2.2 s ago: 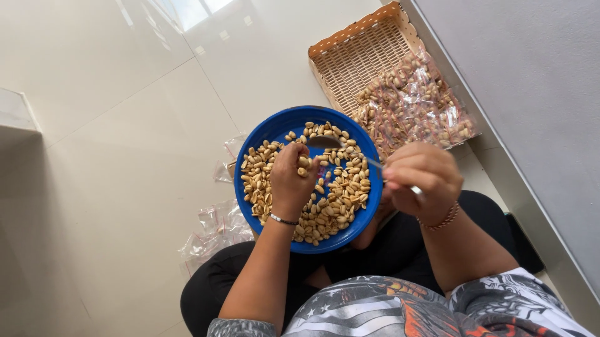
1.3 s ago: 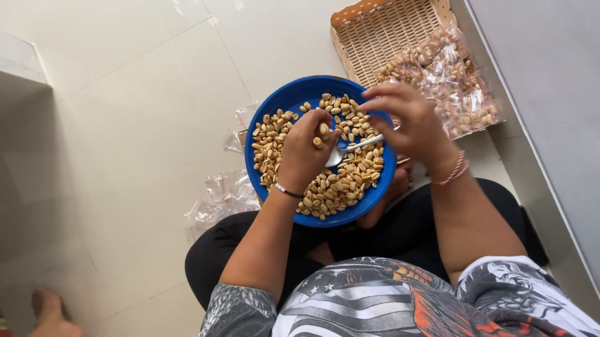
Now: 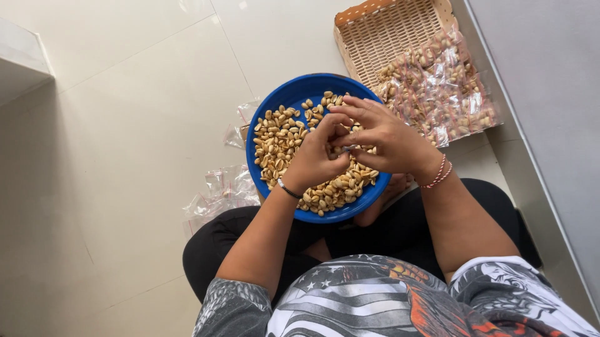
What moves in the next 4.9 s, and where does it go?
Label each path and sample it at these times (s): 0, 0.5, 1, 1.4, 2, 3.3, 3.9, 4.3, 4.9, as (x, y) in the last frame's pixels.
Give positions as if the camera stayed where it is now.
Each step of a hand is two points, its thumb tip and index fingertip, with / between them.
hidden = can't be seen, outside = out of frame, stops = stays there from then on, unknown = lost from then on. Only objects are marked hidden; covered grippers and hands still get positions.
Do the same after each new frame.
small clear zip bag: (337, 143) (340, 132) (336, 130) (333, 129) (337, 130) (346, 130) (342, 132) stops
left hand: (345, 153)/(347, 124) (352, 140)/(347, 115) (357, 135)/(352, 113) (349, 126)/(346, 119) (351, 134)/(346, 119) (366, 150)/(354, 118) (356, 138)/(354, 119) (355, 134)/(352, 124) (351, 131)/(350, 126)
right hand: (350, 150)/(336, 145) (346, 139)/(347, 134) (355, 128)/(343, 125) (353, 131)/(347, 125) (348, 129)/(350, 125) (359, 127)/(358, 128) (356, 130)/(351, 131) (355, 131)/(360, 132) (355, 135)/(356, 128)

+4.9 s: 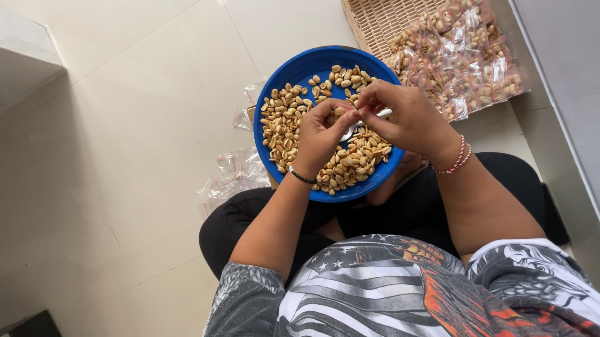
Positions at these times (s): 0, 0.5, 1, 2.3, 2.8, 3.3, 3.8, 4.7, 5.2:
blue plate of peanuts: (330, 124) (330, 124) (330, 124) (330, 124) (330, 124) (330, 124) (330, 124) (340, 126) (348, 128)
small clear zip bag: (343, 113) (346, 115) (346, 118) (351, 98) (357, 105) (358, 97) hidden hidden hidden
left hand: (356, 113)/(355, 108) (353, 113)/(353, 105) (349, 110)/(350, 107) (354, 109)/(345, 84) (356, 118)/(351, 104) (357, 115)/(343, 79) (333, 108)/(319, 79) (279, 92)/(281, 102) (295, 98)/(288, 95)
right hand: (361, 117)/(361, 109) (361, 116)/(363, 113) (358, 120)/(361, 116) (348, 119)/(352, 95) (353, 117)/(361, 100) (363, 105)/(375, 96) (397, 46)/(408, 44) (425, 96)/(408, 105) (417, 111)/(413, 114)

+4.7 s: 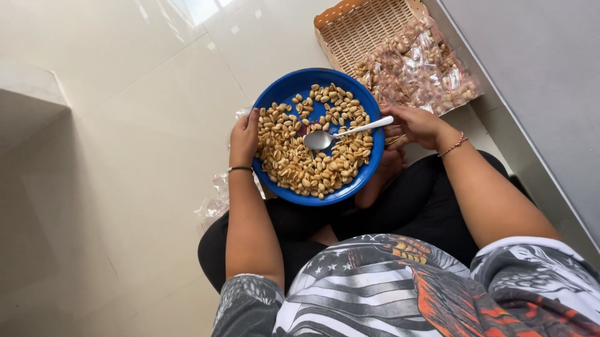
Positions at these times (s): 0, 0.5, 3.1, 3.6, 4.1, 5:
blue plate of peanuts: (317, 137) (326, 138) (318, 155) stops
left hand: (257, 109)/(260, 118) (273, 113)/(267, 112) unknown
right hand: (392, 103)/(378, 113) (388, 118)/(385, 121) outside unknown

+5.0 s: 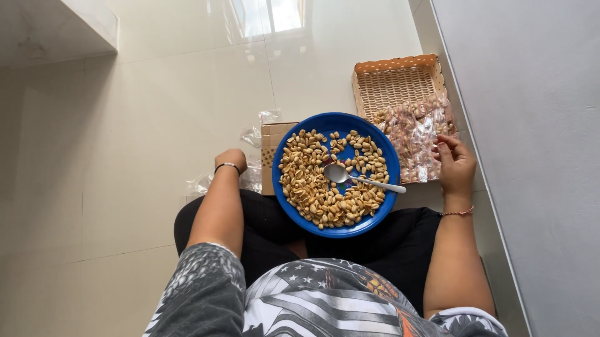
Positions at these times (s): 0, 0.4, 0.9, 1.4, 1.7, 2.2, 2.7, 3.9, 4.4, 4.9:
small clear zip bag: hidden (233, 141) (317, 149) (340, 140) (338, 133) (332, 135) (320, 143) (328, 155) (328, 157) (324, 152)
left hand: (242, 165)/(241, 164) (228, 136)/(227, 136) (322, 147)/(320, 140) (319, 150)/(324, 145) (317, 145)/(322, 143) (330, 152)/(326, 153) (318, 152)/(318, 145) (334, 169)/(341, 139) (336, 160)/(338, 140) (332, 156)/(330, 133)
right hand: (443, 143)/(440, 135) (444, 141)/(443, 135) (349, 148)/(344, 134) (365, 132)/(360, 136) (362, 129)/(358, 133) (325, 156)/(335, 144) (331, 158)/(328, 158) (335, 157)/(332, 156) (337, 156)/(330, 154) (344, 156)/(341, 145)

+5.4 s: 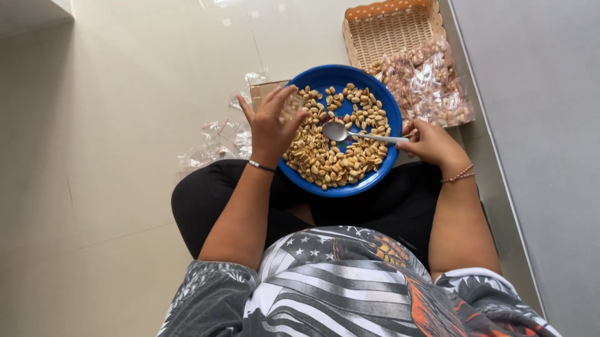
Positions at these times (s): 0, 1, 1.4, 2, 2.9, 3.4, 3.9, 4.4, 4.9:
metal spoon: (366, 136) (354, 99) (327, 111) (389, 78) (348, 89) (411, 103) (356, 129) (399, 96) (355, 98)
small clear zip bag: (292, 109) (290, 108) (292, 109) (311, 112) (319, 114) (313, 117) (313, 119) (317, 118) (322, 116)
left hand: (310, 113)/(294, 87) (306, 113)/(293, 86) (308, 114)/(295, 88) (323, 119)/(313, 94) (335, 124)/(323, 97) (333, 125)/(324, 102) (329, 119)/(322, 102) (335, 125)/(321, 98) (335, 126)/(323, 100)
right hand: (397, 147)/(404, 137) (377, 88)/(367, 96) (351, 105)/(341, 111) (418, 66)/(401, 73) (373, 82)/(368, 84) (434, 87)/(425, 92) (375, 118)/(364, 123) (430, 83)/(412, 88) (382, 92)/(371, 94)

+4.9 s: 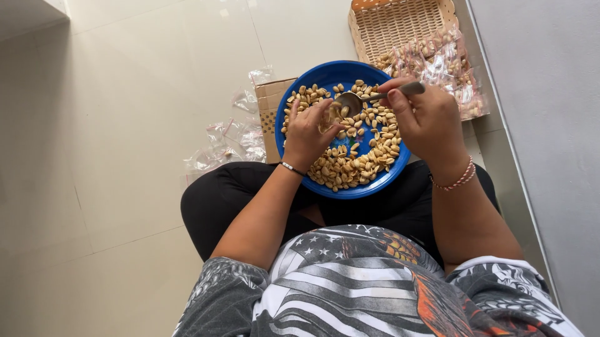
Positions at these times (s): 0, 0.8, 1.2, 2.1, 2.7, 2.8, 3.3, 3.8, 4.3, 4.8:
metal spoon: (375, 97) (377, 140) (368, 140) (368, 140) (368, 140) (368, 140) (368, 140) (362, 141) (380, 124) (366, 112)
small clear zip bag: (330, 115) (323, 116) (327, 124) (336, 120) (328, 131) (328, 133) (322, 123) (319, 126) (314, 122) (314, 120)
left hand: (342, 125)/(331, 100) (341, 124)/(327, 89) (344, 137)/(336, 92) (343, 132)/(341, 120) (345, 142)/(346, 123) (344, 145)/(348, 131) (343, 125)/(332, 122) (341, 124)/(332, 123) (337, 117)/(326, 117) (335, 117)/(324, 117)
right hand: (391, 89)/(380, 92) (393, 160)/(388, 151) (389, 153)/(373, 143) (349, 113)/(347, 111) (334, 131)/(334, 131) (333, 133)/(334, 134) (377, 155)/(393, 149) (378, 170)/(388, 156) (408, 145)/(405, 138) (406, 113)/(398, 113)

